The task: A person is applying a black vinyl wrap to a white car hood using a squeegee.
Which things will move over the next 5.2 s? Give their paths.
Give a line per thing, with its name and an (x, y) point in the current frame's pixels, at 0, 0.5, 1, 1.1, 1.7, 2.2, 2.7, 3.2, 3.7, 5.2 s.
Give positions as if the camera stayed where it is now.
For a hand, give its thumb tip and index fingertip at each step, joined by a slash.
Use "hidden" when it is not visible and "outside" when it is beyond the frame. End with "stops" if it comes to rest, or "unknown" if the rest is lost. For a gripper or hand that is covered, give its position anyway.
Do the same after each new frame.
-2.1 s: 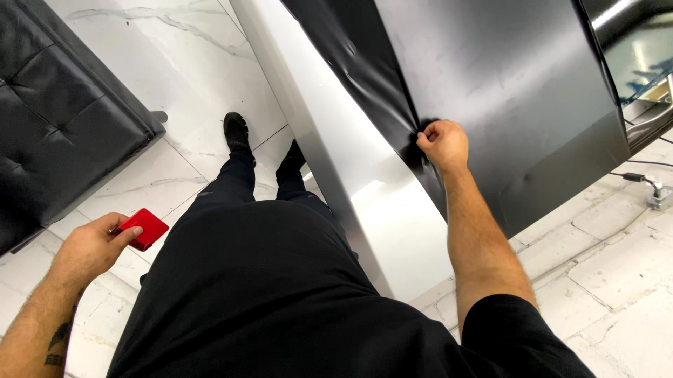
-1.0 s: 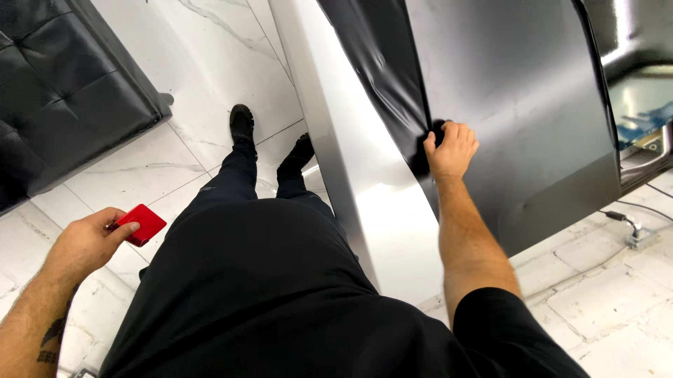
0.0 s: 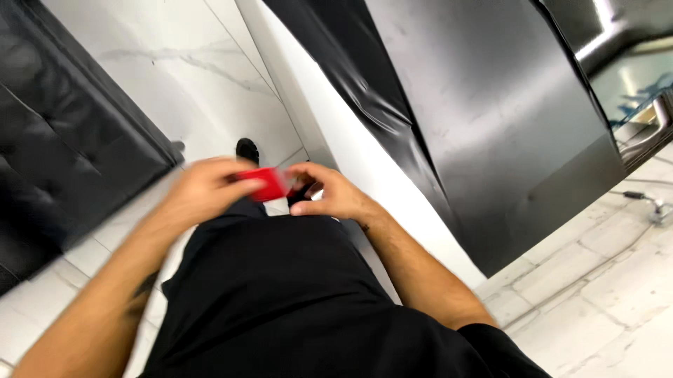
red squeegee: (263, 185) (430, 129) (412, 114) (412, 111) (411, 103) (398, 79) (388, 52) (395, 19) outside (142, 130)
left hand: (259, 186)/(253, 178) (198, 179)/(186, 180) (134, 205)/(127, 211) (142, 203)/(136, 208) (140, 220)/(134, 226) (97, 180)/(94, 186) (80, 178)/(77, 185) (102, 179)/(100, 186) (115, 200)/(115, 211) (131, 125)/(138, 129)
right hand: (296, 209)/(294, 173) (421, 135)/(431, 137) (411, 121)/(417, 126) (410, 119)/(416, 124) (409, 110)/(412, 119) (395, 85)/(402, 93) (385, 58)/(390, 67) (387, 25)/(393, 16) outside (372, 30)/(388, 11)

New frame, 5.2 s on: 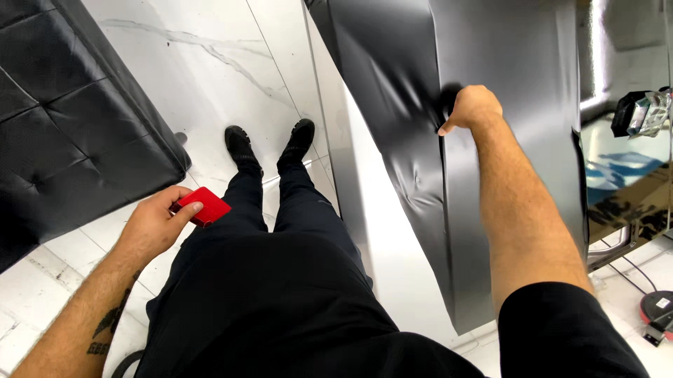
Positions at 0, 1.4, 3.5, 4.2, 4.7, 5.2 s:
red squeegee: (204, 206) (194, 200) (482, 134) (470, 113) (458, 102) (452, 68)
left hand: (196, 204)/(198, 202) (188, 198)/(185, 187) unknown
right hand: (440, 136)/(460, 122) (408, 128)/(418, 129) (468, 138)/(479, 143) (454, 119)/(464, 122) (446, 110)/(458, 113) (442, 76)/(454, 82)

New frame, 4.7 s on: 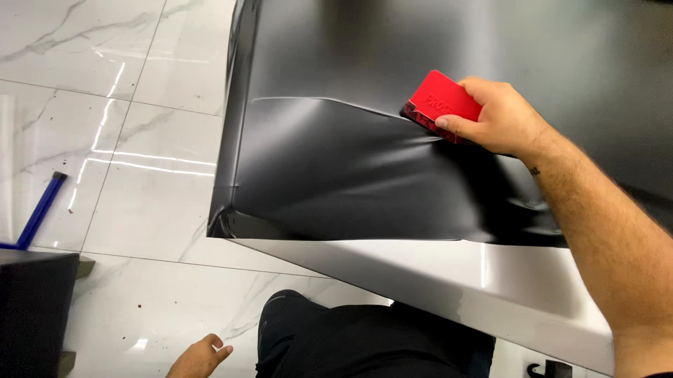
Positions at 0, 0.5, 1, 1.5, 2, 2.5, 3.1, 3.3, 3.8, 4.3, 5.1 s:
red squeegee: (441, 104) (395, 95) (388, 66) (355, 79) (331, 78) (302, 74) (266, 83) (256, 84) outside (389, 72) (317, 78)
left hand: (230, 345)/(219, 350) (227, 354)/(218, 358) (223, 357)/(213, 364) (221, 361)/(214, 369) (224, 361)/(219, 369) (224, 365)/(219, 373) (223, 363)/(219, 372) (221, 363)/(218, 372) (215, 356)/(211, 364) (205, 224)/(193, 212) (261, 281)/(252, 278)
right hand: (444, 121)/(454, 108) (399, 110)/(414, 99) (389, 81)/(401, 72) (359, 93)/(372, 82) (336, 91)/(350, 80) (308, 86)/(327, 72) (272, 96)/(292, 78) (264, 97)/(281, 79) (271, 12)/outside (392, 87)/(392, 56) (329, 94)/(330, 73)

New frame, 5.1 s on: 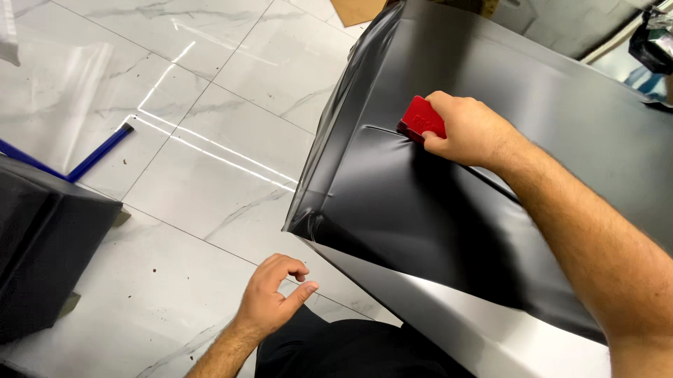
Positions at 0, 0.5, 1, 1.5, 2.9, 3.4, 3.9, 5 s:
red squeegee: (422, 120) (397, 115) (386, 87) (375, 109) (430, 121) (470, 160) (536, 212) (578, 232)
left hand: (315, 283)/(305, 277) (304, 288)/(299, 285) (294, 295)/(289, 290) (311, 288)/(309, 286) (305, 302)/(305, 295) (305, 308)/(304, 300) (310, 319)/(311, 307) (247, 327)/(231, 325)
right hand: (430, 137)/(434, 119) (406, 132)/(411, 113) (393, 103)/(392, 86) (384, 121)/(388, 110) (437, 136)/(441, 122) (477, 176)/(492, 165) (542, 226)/(558, 219) (587, 243)/(597, 241)

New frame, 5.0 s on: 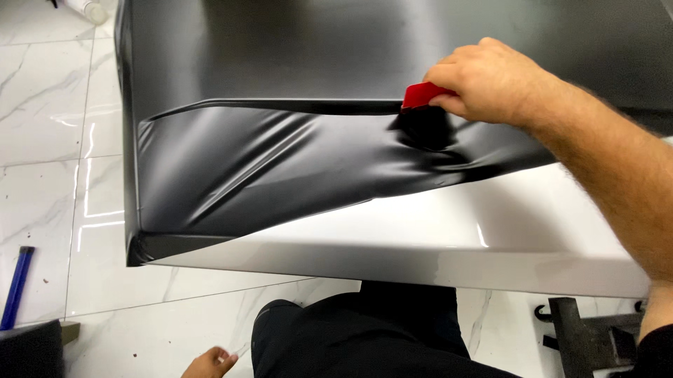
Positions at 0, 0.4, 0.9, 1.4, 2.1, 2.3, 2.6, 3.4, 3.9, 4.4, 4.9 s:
red squeegee: (425, 96) (492, 102) (405, 89) (488, 103) (504, 92) (457, 98) (406, 97) (373, 98) (344, 85) (308, 90) (318, 85)
black vinyl wrap sheet: (389, 89) (389, 89) (389, 89) (389, 89) (389, 89) (389, 89) (389, 89) (389, 89) (389, 89) (389, 89) (273, 131)
right hand: (436, 101)/(445, 93) (501, 106)/(506, 97) (420, 98)/(426, 89) (496, 110)/(512, 101) (504, 104)/(520, 98) (462, 107)/(482, 101) (413, 108)/(432, 98) (383, 109)/(405, 96) (353, 95)/(375, 83) (319, 100)/(341, 90) (320, 95)/(339, 77)

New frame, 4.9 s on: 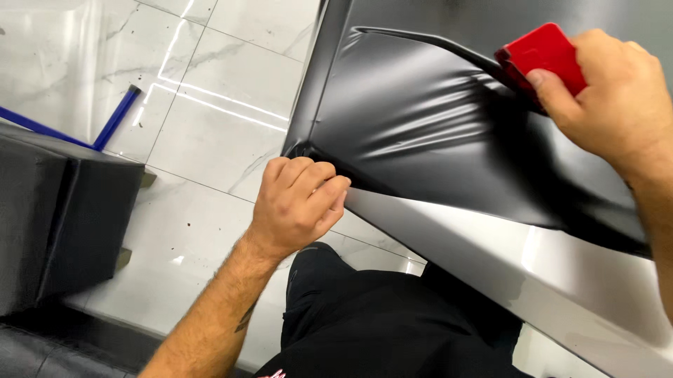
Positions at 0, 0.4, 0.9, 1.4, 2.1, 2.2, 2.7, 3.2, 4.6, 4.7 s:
red squeegee: (542, 63) (554, 70) (570, 79) (501, 168) (376, 228) (377, 229) (401, 229) hidden (512, 263) (561, 171)
black vinyl wrap sheet: (494, 94) (459, 98) (478, 90) (473, 80) (493, 76) (497, 78) (520, 76) (521, 74) (540, 63) (538, 62)
left hand: (332, 185)/(340, 186) (289, 184)/(280, 169) (284, 164)/(296, 165) (306, 163)/(308, 159) (316, 160)/(316, 164) (314, 163)/(315, 163) (334, 159)/(351, 162) (352, 169)/(365, 157) (375, 166)/(392, 172) (373, 166)/(390, 172)

